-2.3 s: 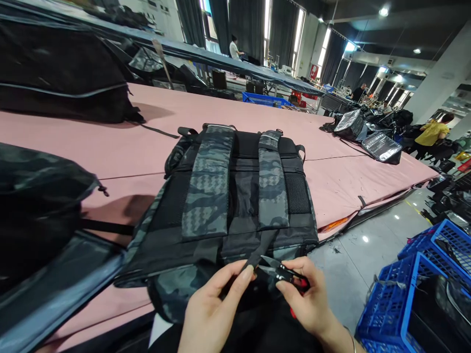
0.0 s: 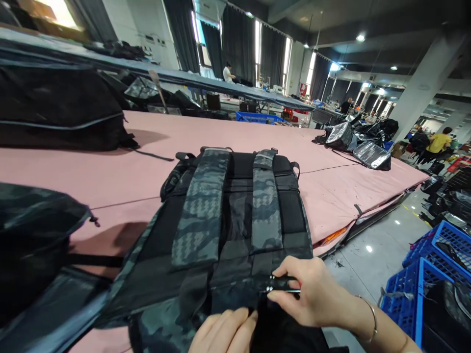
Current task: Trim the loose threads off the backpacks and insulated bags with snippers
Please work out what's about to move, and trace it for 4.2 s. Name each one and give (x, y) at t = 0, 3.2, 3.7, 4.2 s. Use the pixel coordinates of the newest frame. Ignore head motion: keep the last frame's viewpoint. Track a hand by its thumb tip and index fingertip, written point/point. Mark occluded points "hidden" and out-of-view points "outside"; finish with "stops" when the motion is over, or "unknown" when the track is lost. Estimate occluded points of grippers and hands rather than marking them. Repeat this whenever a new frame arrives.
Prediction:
black and red thread snippers: (278, 284) (302, 259) (304, 254) (296, 260)
right hand: (273, 295)/(276, 283) (297, 249)/(290, 263) (294, 248)/(291, 260) (283, 258)/(286, 268)

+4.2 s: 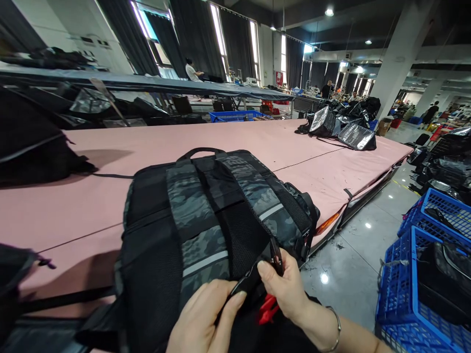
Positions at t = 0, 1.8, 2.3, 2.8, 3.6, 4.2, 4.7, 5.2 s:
camouflage backpack: (210, 243) (219, 239) (235, 231) (267, 216) (230, 234) (231, 229) stops
black and red thread snippers: (276, 263) (306, 250) (245, 350) (276, 273) outside outside outside outside
left hand: (244, 293)/(243, 288) outside (181, 287)/(193, 273) unknown
right hand: (259, 265)/(268, 272) (301, 252)/(301, 240) outside/(231, 337) (272, 279)/(271, 266) outside outside outside outside

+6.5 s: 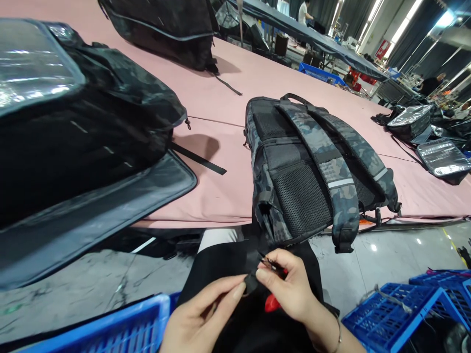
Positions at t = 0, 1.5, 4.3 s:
camouflage backpack: (313, 172) (313, 172) (311, 156)
black and red thread snippers: (274, 267) (271, 279) (355, 275)
right hand: (258, 274)/(260, 272) (281, 284)/(271, 277) (348, 277)/(343, 277)

